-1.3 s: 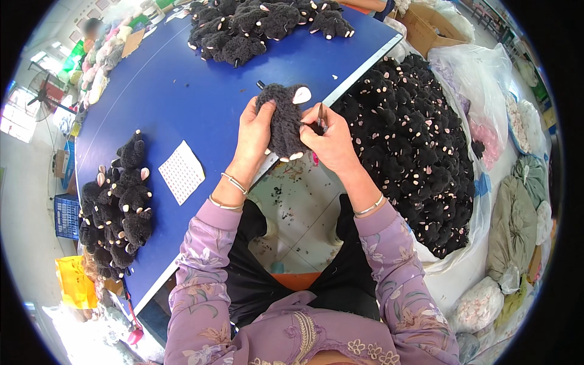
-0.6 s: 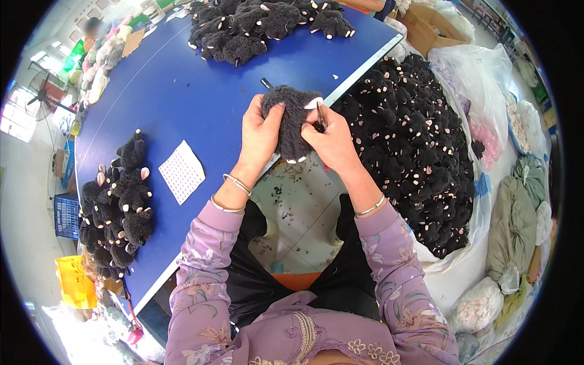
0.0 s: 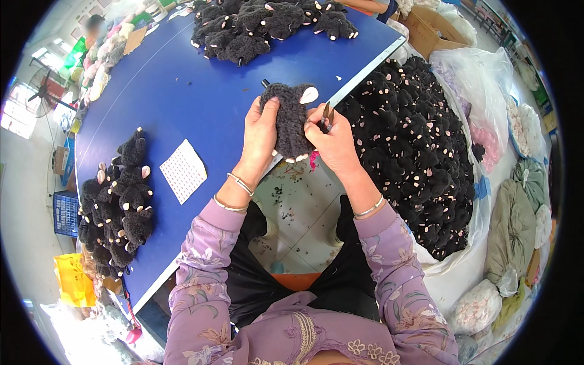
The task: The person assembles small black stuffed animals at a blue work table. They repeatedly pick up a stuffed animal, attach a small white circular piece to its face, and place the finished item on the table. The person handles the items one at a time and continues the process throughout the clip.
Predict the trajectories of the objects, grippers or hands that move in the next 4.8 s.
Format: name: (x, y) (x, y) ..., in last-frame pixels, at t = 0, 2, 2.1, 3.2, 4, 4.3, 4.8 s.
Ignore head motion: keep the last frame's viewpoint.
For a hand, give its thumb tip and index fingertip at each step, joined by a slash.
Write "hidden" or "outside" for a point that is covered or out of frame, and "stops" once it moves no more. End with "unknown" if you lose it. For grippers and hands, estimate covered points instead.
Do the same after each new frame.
black plush lamb: (289, 119) (293, 115) (293, 115) (303, 89) (320, 94) stops
thread snips with pink cord: (327, 117) (329, 115) (330, 115) hidden (211, 152) stops
left hand: (274, 98)/(283, 97) (276, 97)/(281, 100) (275, 96)/(281, 99) (296, 90)/(294, 98) (313, 92)/(310, 94) stops
right hand: (305, 126)/(312, 128) (315, 115)/(311, 116) (314, 115)/(310, 116) (249, 142)/(248, 141) (211, 161)/(210, 154) (211, 161)/(213, 155) (213, 160)/(216, 152)

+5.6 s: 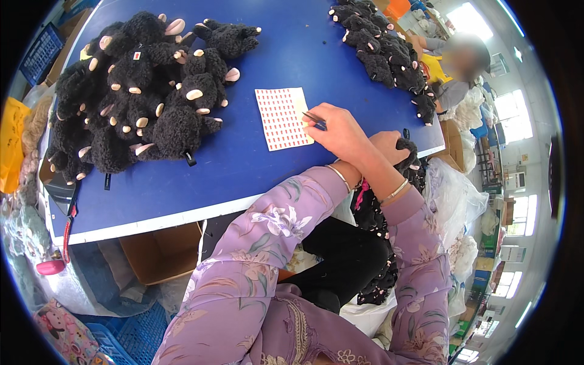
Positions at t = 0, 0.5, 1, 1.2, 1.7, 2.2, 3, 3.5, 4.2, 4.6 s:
black plush lamb: (406, 153) (407, 153) (407, 153) (407, 153) (408, 153) (407, 152) (400, 163) (394, 171) (389, 167) (388, 165)
thread snips with pink cord: (316, 120) (315, 121) (314, 121) (315, 122) (310, 118) (301, 121) (355, 110) (436, 184) (403, 174) (408, 171)
small white sticker with red arrow: hidden hidden hidden hidden hidden hidden (337, 116) (422, 177) hidden hidden
left hand: (405, 152)/(396, 146) (405, 152)/(396, 146) (405, 152)/(396, 146) (405, 153)/(396, 147) (407, 153)/(397, 147) (408, 153)/(398, 149) (402, 154)/(399, 147) (406, 152)/(403, 157) (403, 149)/(401, 154) (401, 144)/(400, 149)
right hand: (311, 127)/(312, 122) (309, 128)/(310, 121) (309, 128)/(308, 120) (310, 129)/(309, 122) (310, 123)/(312, 121) (307, 121)/(311, 122) (347, 115)/(346, 115) (426, 191)/(428, 191) (413, 185)/(413, 187) (412, 180)/(414, 182)

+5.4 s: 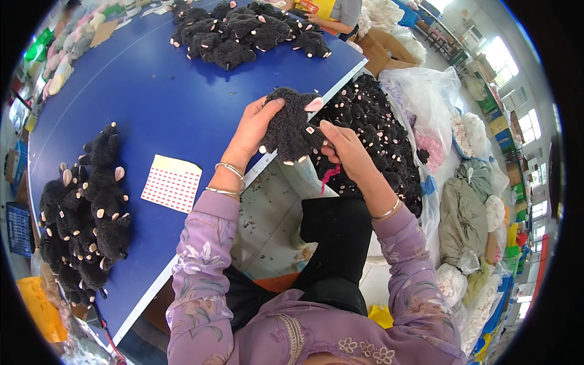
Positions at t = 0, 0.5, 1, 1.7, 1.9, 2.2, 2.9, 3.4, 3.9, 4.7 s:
black plush lamb: (291, 125) (293, 127) (280, 120) (267, 120) (265, 121) (262, 118) (79, 145) stops
thread snips with pink cord: (325, 139) (332, 129) (315, 135) (328, 126) (333, 120) (325, 120) (313, 119) (314, 119) (310, 127) (325, 122)
small white sticker with red arrow: (310, 130) (304, 126) (298, 123) (282, 121) (279, 122) (280, 116) hidden hidden hidden hidden
black plush lamb: (232, 54) (232, 54) (232, 54) (232, 54) (232, 54) (232, 54) (232, 54) (248, 60) (280, 118) (270, 101)
left hand: (281, 100)/(290, 102) (282, 102)/(292, 104) (269, 99)/(278, 101) (255, 99)/(263, 100) (253, 100)/(261, 100) (242, 100)/(246, 103) (195, 84)/(185, 74) (238, 73)/(232, 62) (256, 105)/(264, 114) (260, 105)/(261, 105)
right hand: (322, 123)/(316, 140) (312, 132)/(308, 134) (318, 117)/(301, 128) (330, 110)/(315, 119) (325, 114)/(314, 124) (315, 115)/(308, 124) (303, 115)/(295, 126) (305, 116)/(296, 125) (295, 133)/(288, 125) (307, 116)/(306, 119)

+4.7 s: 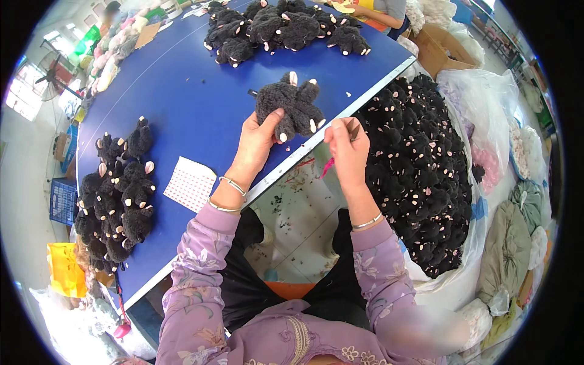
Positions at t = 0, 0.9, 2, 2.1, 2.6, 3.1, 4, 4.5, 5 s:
thread snips with pink cord: (352, 131) (333, 150) (435, 153) (438, 156) (413, 145) (391, 145) (423, 149) (370, 133) (353, 150)
black plush lamb: (287, 108) (248, 98) (407, 129) (460, 43) hidden hidden hidden hidden hidden
left hand: (280, 111)/(284, 110) (235, 100)/(245, 98) (387, 118)/(388, 109) (444, 56)/(437, 39) (382, 136)/(387, 150) (351, 185)/(349, 192) (407, 131)/(402, 132) (279, 85)/(282, 86) (239, 32)/(226, 28)
right hand: (331, 124)/(331, 127) (311, 152)/(325, 160) (427, 141)/(421, 143) (432, 144)/(426, 145) (407, 142)/(403, 138) (389, 144)/(381, 150) (420, 141)/(406, 142) (355, 127)/(351, 132) (337, 139)/(335, 143)

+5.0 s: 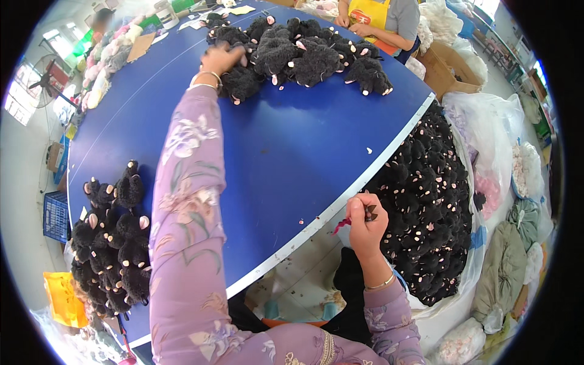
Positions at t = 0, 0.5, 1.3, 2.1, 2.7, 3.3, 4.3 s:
thread snips with pink cord: (370, 214) (341, 204) (325, 198) (324, 190) (307, 185) (294, 196) (293, 200)
black plush lamb: (240, 84) (278, 153) (297, 206) (286, 232) (283, 235) (282, 240) (284, 230)
black plush lamb: (228, 44) (232, 97) (221, 155) stops
black plush lamb: (272, 58) (274, 95) (279, 146) stops
left hand: (243, 52)/(228, 45) (272, 111)/(247, 97) (284, 202)/(276, 176) (295, 211)/(291, 199) (285, 194)/(285, 194) (279, 193)/(278, 196) (277, 192)/(279, 195)
right hand: (354, 201)/(350, 204) (322, 200)/(329, 193) (319, 203)/(319, 188) (324, 177)/(307, 194) (308, 183)/(300, 197) (300, 207)/(312, 204) (299, 209)/(313, 207)

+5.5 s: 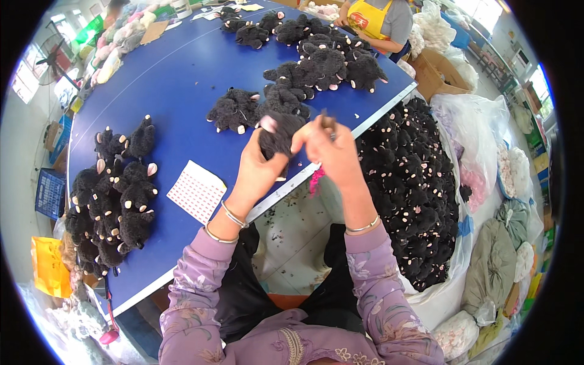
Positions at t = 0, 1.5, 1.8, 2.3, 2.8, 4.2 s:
thread snips with pink cord: (328, 126) (319, 133) (307, 136) (313, 130) (322, 129) (334, 125)
left hand: (287, 151)/(281, 132) (262, 126)/(273, 124) (255, 124)/(269, 121) (268, 130)/(281, 127) (275, 135)/(272, 132) (273, 134)/(280, 129)
right hand: (315, 123)/(304, 140) (300, 134)/(306, 137) (286, 151)/(290, 140) (292, 142)/(301, 139) (306, 131)/(310, 131) (328, 112)/(310, 124)

